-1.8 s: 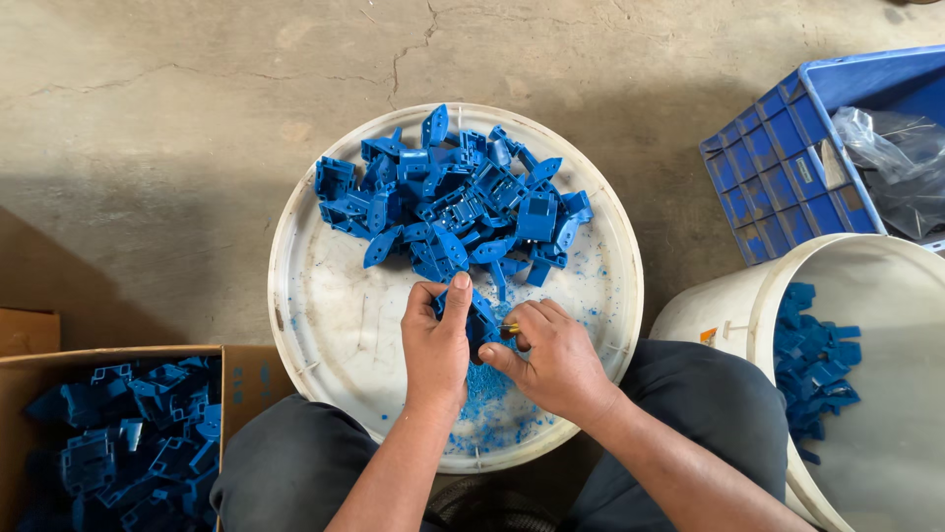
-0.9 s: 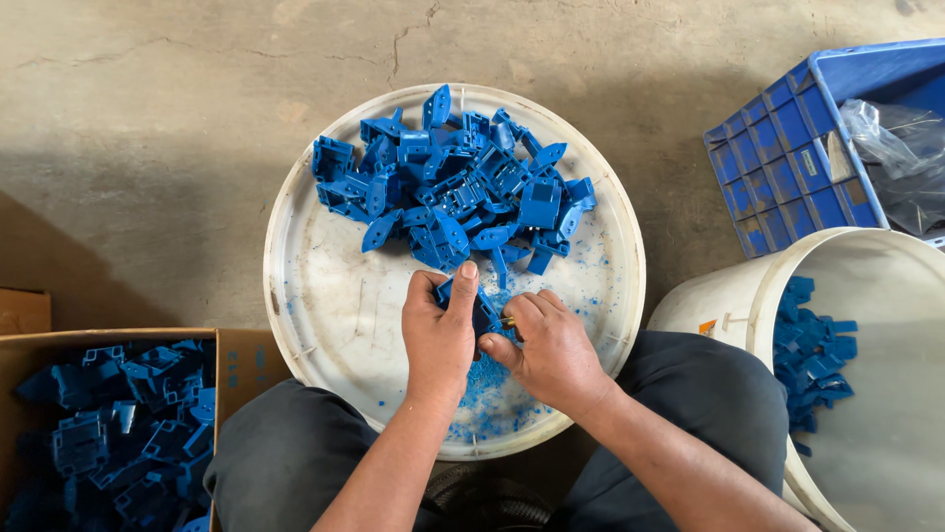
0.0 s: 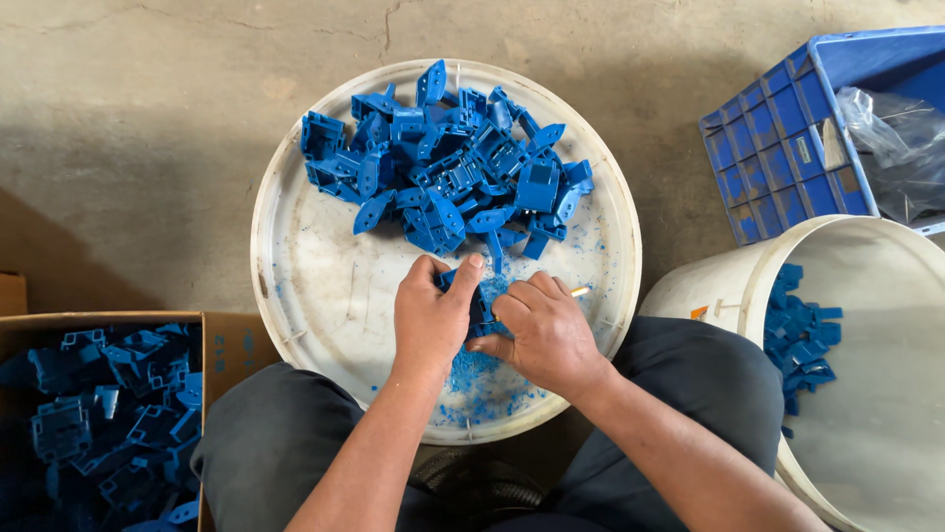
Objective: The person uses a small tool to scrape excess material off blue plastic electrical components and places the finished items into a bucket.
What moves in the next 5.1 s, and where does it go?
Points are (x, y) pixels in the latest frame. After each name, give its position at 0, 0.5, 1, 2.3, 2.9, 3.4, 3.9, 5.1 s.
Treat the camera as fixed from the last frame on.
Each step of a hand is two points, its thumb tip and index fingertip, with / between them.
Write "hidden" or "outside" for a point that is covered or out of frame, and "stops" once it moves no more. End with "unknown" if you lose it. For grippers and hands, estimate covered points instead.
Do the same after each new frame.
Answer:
small yellow scraping tool: (539, 304) (539, 308) (539, 312) (508, 314) (507, 315) (508, 313) (506, 318) (498, 343)
left hand: (479, 258)/(455, 293) (480, 259)/(470, 285) (479, 261)/(470, 284) (475, 272)/(472, 271) (483, 273)/(476, 273) (482, 273)/(474, 271) (483, 274)/(472, 272) (477, 270)/(462, 266)
right hand: (472, 355)/(503, 322) (469, 356)/(513, 321) (468, 360)/(506, 326) (466, 374)/(499, 316) (467, 368)/(503, 318) (464, 366)/(502, 317) (464, 364)/(502, 323) (458, 363)/(507, 352)

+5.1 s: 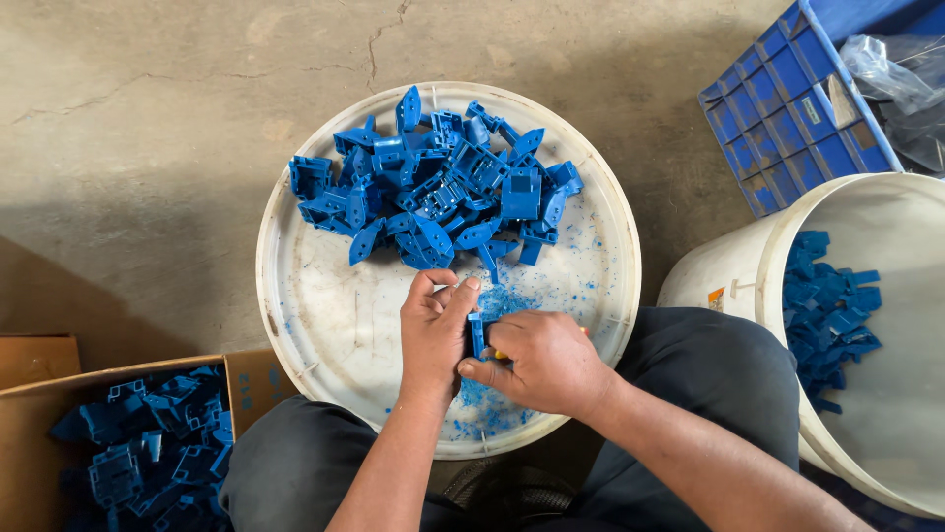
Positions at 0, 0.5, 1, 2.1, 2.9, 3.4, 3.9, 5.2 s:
blue plastic component: (474, 334) (477, 339) (477, 337) (477, 324) (481, 320) (480, 321) (484, 323) (475, 291)
small yellow scraping tool: (502, 353) (505, 331) (507, 348) (521, 329) (516, 314) stops
left hand: (473, 282)/(459, 280) (477, 285)/(461, 281) (476, 283)/(460, 281) (460, 283)/(461, 285) (452, 281)/(468, 312) (454, 279)/(469, 321) (465, 279)/(481, 320) (476, 299)/(472, 300)
right hand: (464, 377)/(513, 360) (463, 384)/(502, 333) (463, 375)/(511, 353) (488, 341)/(511, 334) (474, 366)/(517, 317) (473, 377)/(517, 315) (470, 377)/(516, 326) (477, 334)/(522, 329)

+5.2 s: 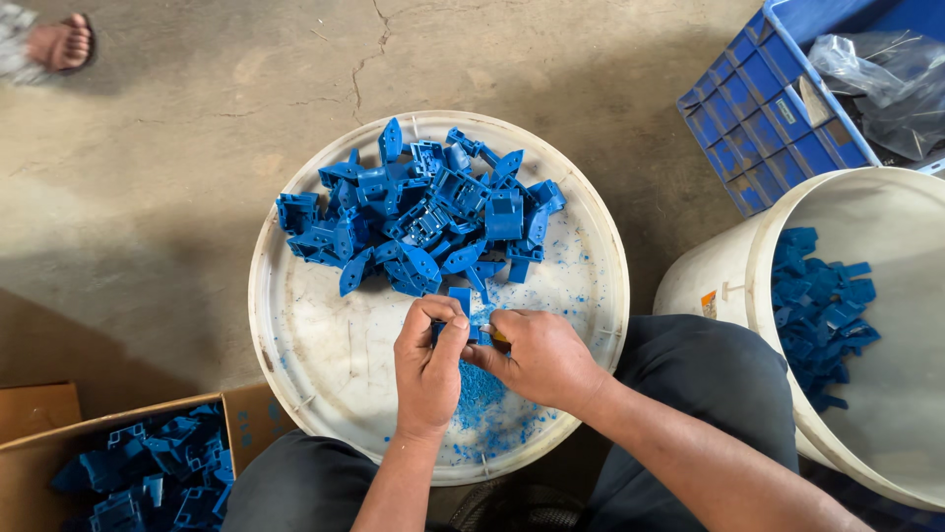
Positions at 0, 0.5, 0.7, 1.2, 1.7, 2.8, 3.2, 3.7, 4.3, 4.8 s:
blue plastic component: (459, 315) (454, 311) (454, 327) (449, 348) (455, 338) (457, 335) (458, 336) (458, 328) stops
small yellow scraping tool: (499, 335) (498, 342) (497, 338) hidden hidden hidden (523, 335) (513, 299) (515, 323) (499, 316)
left hand: (461, 322)/(457, 324) (466, 312)/(461, 319) (461, 299)/(451, 312) (422, 301)/(428, 316) (437, 291)/(436, 321) (443, 293)/(442, 325) (444, 295)/(443, 328) (444, 293)/(451, 301) (443, 297)/(446, 308) (455, 302)/(447, 313)
right hand: (465, 357)/(509, 349) (483, 346)/(506, 351) (477, 346)/(501, 349) (486, 355)/(482, 345) (480, 351)/(475, 345) (476, 351)/(477, 345) (470, 355)/(472, 332) (512, 311)/(503, 291) (499, 337)/(499, 316) (495, 320)/(486, 300)

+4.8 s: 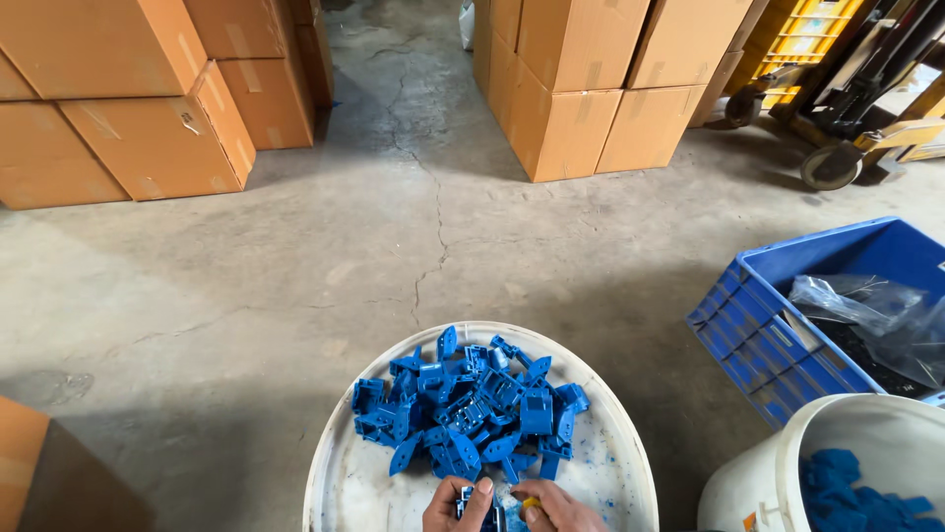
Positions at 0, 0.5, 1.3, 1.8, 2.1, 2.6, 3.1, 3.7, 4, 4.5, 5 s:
blue plastic component: (486, 511) (483, 514) (484, 511) outside stops
small yellow scraping tool: (530, 504) hidden hidden (527, 523) (526, 525) (520, 531) outside outside outside stops
left hand: (486, 487)/(478, 500) (480, 485)/(476, 500) (473, 470)/(471, 483) (486, 492)/(484, 513) (488, 492)/(484, 515) (489, 490)/(487, 514) (488, 489)/(489, 514) (483, 489)/(483, 514) stops
right hand: (526, 509)/(517, 486) (525, 515)/(513, 497) (531, 507)/(521, 497) outside/(516, 516) outside/(516, 520) outside/(519, 528) outside outside stops

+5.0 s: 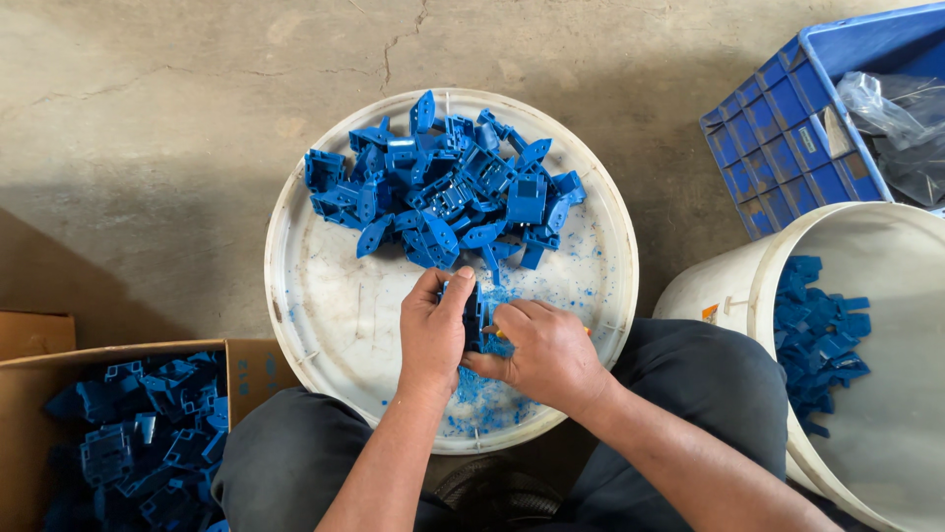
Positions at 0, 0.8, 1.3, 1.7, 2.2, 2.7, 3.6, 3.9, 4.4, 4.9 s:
small yellow scraping tool: (502, 334) (511, 325) (505, 322) (509, 309) (515, 293) (509, 353) (522, 318) (520, 319) (509, 319) (510, 319)
left hand: (466, 271)/(466, 295) (437, 270)/(442, 285) (428, 274)/(443, 284) (431, 265)/(445, 287) (467, 272)/(468, 290) (455, 262)/(459, 281) (455, 261)/(461, 282) stops
right hand: (462, 362)/(505, 335) (470, 346)/(511, 339) (471, 331)/(506, 338) (489, 335)/(512, 340) (498, 292)/(510, 294) (493, 346)/(506, 344) (472, 350)/(501, 318) stops

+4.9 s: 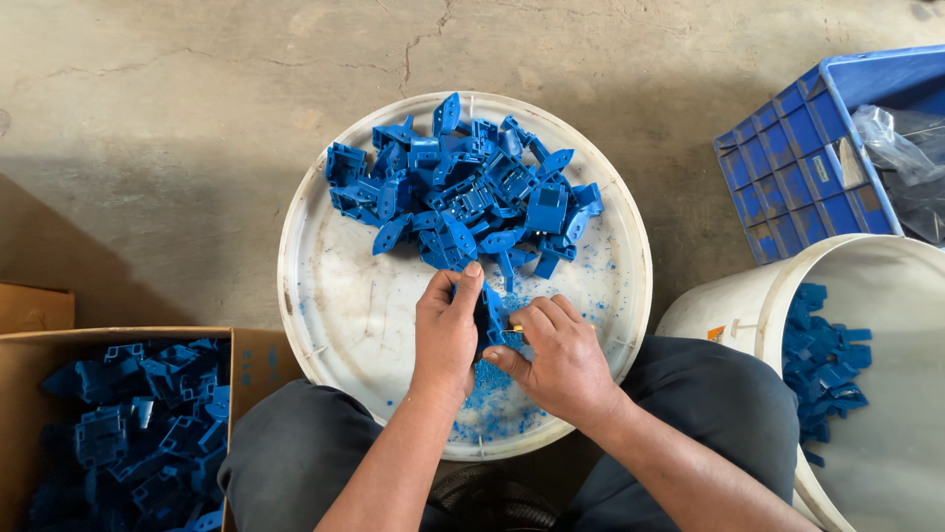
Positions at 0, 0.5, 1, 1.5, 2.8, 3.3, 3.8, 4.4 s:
blue plastic component: (489, 316) (489, 316) (490, 317) (490, 315) (471, 304) (477, 307) (490, 310) (489, 312)
left hand: (473, 267)/(476, 292) (473, 267)/(476, 291) (475, 268)/(478, 292) (481, 270)/(480, 292) (459, 268)/(454, 285) (462, 276)/(461, 281) (458, 269)/(476, 279) (459, 269)/(476, 296)
right hand: (482, 357)/(515, 323) (482, 358)/(516, 325) (482, 357)/(515, 323) (483, 362)/(525, 357) (496, 322)/(519, 312) (498, 318)/(522, 308) (491, 358)/(526, 322) (485, 356)/(528, 337)

